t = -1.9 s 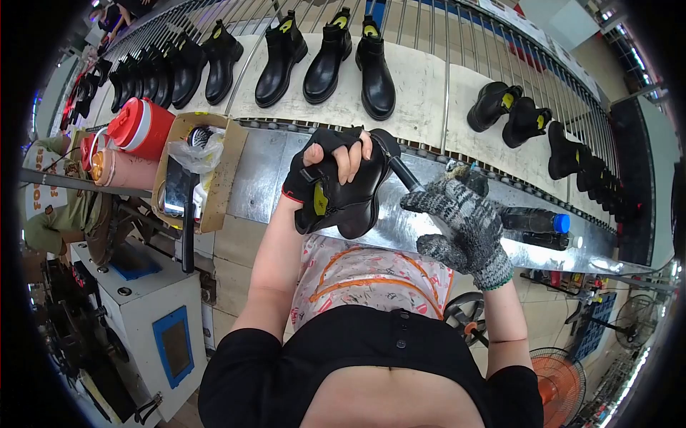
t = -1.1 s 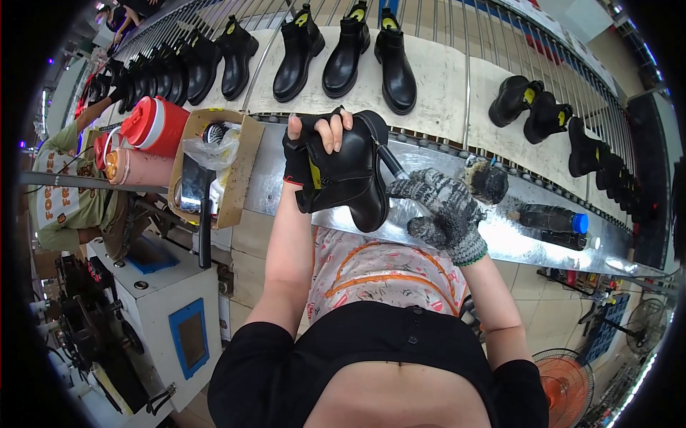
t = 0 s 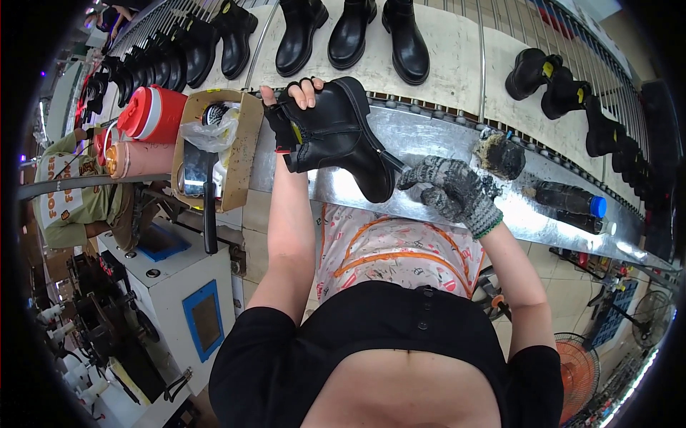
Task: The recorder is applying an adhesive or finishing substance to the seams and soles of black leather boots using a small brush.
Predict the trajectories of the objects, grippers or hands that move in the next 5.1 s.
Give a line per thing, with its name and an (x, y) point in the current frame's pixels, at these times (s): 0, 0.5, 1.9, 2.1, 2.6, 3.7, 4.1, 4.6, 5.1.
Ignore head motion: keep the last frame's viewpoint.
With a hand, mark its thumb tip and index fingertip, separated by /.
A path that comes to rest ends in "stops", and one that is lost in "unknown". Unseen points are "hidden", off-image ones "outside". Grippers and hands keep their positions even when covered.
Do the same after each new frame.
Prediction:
black leather ankle boot: (338, 136) (341, 133) (368, 158) (373, 164) (396, 175) (412, 160) (421, 144) (492, 53) (496, 64)
small applicator brush with black grip: (394, 163) (412, 178) (441, 168) (441, 169) (438, 184) (466, 218) (494, 191) (480, 194) (480, 201)
left hand: (260, 87)/(299, 110) (259, 81)/(299, 98) (338, 149)/(294, 135) (349, 167)/(304, 149) (383, 213)/(372, 177) (391, 178)/(397, 167) (394, 167)/(401, 154) (489, 61)/(471, 44) (445, 37)/(409, 21)
right hand: (417, 195)/(407, 182) (431, 207)/(420, 195) (452, 177)/(443, 171) (449, 180)/(439, 172) (456, 198)/(440, 195) (474, 270)/(469, 246) (482, 209)/(495, 191) (475, 201)/(472, 195) (463, 210)/(481, 197)

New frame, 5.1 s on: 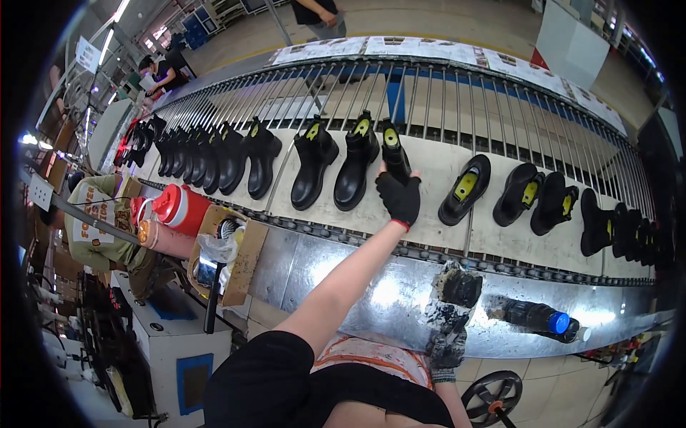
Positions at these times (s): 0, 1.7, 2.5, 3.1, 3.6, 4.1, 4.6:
black leather ankle boot: (394, 160) (335, 276) (323, 291) (334, 302) (339, 305) (339, 307) (321, 289)
small applicator brush with black grip: (454, 324) (456, 325) (450, 325) (424, 318) (384, 306) (378, 307) (367, 290)
left hand: (420, 174)/(388, 161) (297, 258)/(297, 240) (252, 265)/(299, 277) (262, 290)/(317, 298) (266, 298)/(321, 303) (264, 300)/(321, 305) (251, 259)/(300, 275)
right hand: (436, 334)/(458, 320) (446, 331)/(462, 317) (442, 331)/(446, 327) (426, 349)/(434, 325) (389, 361)/(387, 327) (384, 361)/(384, 326) (378, 337)/(370, 313)

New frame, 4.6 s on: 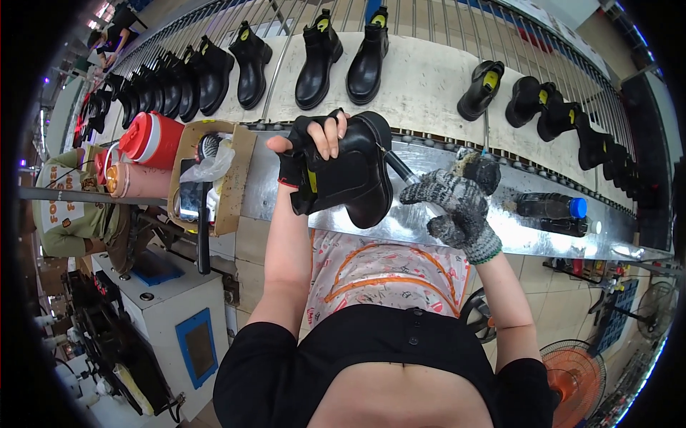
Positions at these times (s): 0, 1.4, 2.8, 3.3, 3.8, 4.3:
black leather ankle boot: (348, 173) (334, 159) (370, 187) (381, 192) (380, 194) (386, 194)
small applicator brush with black grip: (401, 168) (399, 203) (432, 188) (421, 196) (419, 210) (427, 230)
left hand: (258, 150)/(320, 161) (246, 109)/(290, 116) (362, 195)/(321, 161) (369, 217)/(335, 168) (368, 229)/(343, 187) (385, 234)/(360, 196)
right hand: (419, 223)/(409, 194) (417, 210)/(403, 213) (438, 198)/(431, 193) (430, 209)/(420, 202) (442, 213)/(424, 214) (451, 237)/(436, 243)

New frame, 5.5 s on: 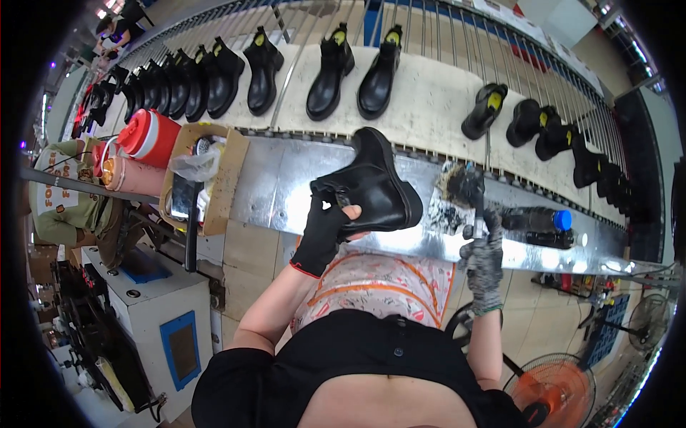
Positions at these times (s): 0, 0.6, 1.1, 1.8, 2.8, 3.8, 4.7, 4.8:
black leather ankle boot: (373, 186) (439, 84) (442, 94) stops
black leather ankle boot: (379, 77) (379, 77) (383, 71) (349, 169) (331, 190) (335, 192) (315, 177) (315, 177)
small applicator brush with black grip: (479, 212) (457, 227) (459, 229) (456, 228) (418, 202) (388, 177) (361, 195) (358, 195)
left hand: (357, 207)/(346, 182) (445, 92)/(436, 69) (391, 100)/(370, 75) (347, 200)/(333, 179) (291, 133)/(311, 176) (297, 135)/(323, 179) (258, 122)/(287, 153) (256, 121)/(285, 152)
right hand: (475, 234)/(480, 216) (450, 234)/(448, 228) (445, 235)/(451, 227) (448, 232)/(461, 216) (423, 235)/(424, 215) (393, 234)/(390, 201) (373, 229)/(362, 213) (373, 230)/(363, 216)

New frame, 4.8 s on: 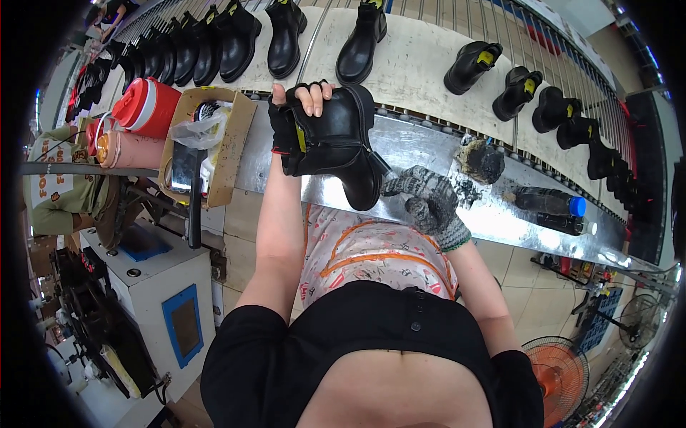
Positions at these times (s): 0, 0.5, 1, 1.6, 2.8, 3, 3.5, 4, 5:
black leather ankle boot: (338, 144) (334, 139) (340, 135) (349, 139) (379, 183) (381, 186) (392, 183) (400, 179) (427, 60)
small applicator brush with black grip: (383, 166) (395, 187) (404, 190) (424, 184) (426, 191) (422, 199) (428, 214) (447, 227) (466, 199)
left hand: (272, 82)/(304, 116) (270, 75)/(301, 100) (268, 71)/(301, 91) (317, 88)/(296, 79) (358, 207)/(323, 162) (367, 222)/(350, 181) (378, 223)/(368, 186) (388, 203)/(386, 182) (420, 59)/(410, 42)
right hand: (398, 204)/(388, 189) (419, 205)/(405, 202) (424, 199)/(410, 200) (472, 179)/(432, 182) (439, 201)/(427, 199) (440, 218)/(427, 213) (447, 232)/(436, 226) (465, 266)/(450, 250) (449, 208)/(460, 193)

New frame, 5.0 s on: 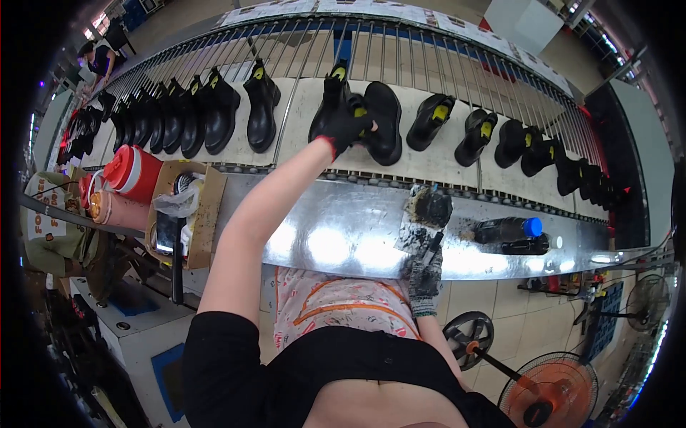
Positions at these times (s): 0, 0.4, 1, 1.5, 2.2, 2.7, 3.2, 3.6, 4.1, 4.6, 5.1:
black leather ankle boot: (378, 121) (398, 115) stops
black leather ankle boot: (331, 101) (339, 104) (347, 111) (331, 191) (339, 217) (339, 215) (328, 218) (325, 225) (328, 231) (348, 238) (345, 237)
small applicator brush with black grip: (433, 246) (433, 246) (441, 244) (438, 244) (444, 256) (440, 254) (437, 255) (446, 255) (430, 244) (406, 224) (396, 223)
left hand: (374, 120)/(365, 104) (364, 103)/(340, 87) (351, 135)/(328, 119) (333, 233)/(311, 202) (343, 140)/(359, 167) (340, 138)/(353, 163) (302, 147)/(325, 187) (296, 168)/(314, 204) (283, 185)/(303, 221) (312, 199)/(327, 233) (310, 197)/(326, 232)
right hand: (416, 257)/(427, 242) (423, 256)/(429, 241) (430, 259)/(435, 246) (425, 254)/(444, 238) (385, 206)/(386, 194) (373, 193)/(372, 181) (367, 186)/(366, 175) (364, 182)/(362, 172) (445, 266)/(438, 248) (422, 277)/(412, 251) (411, 279)/(404, 249)

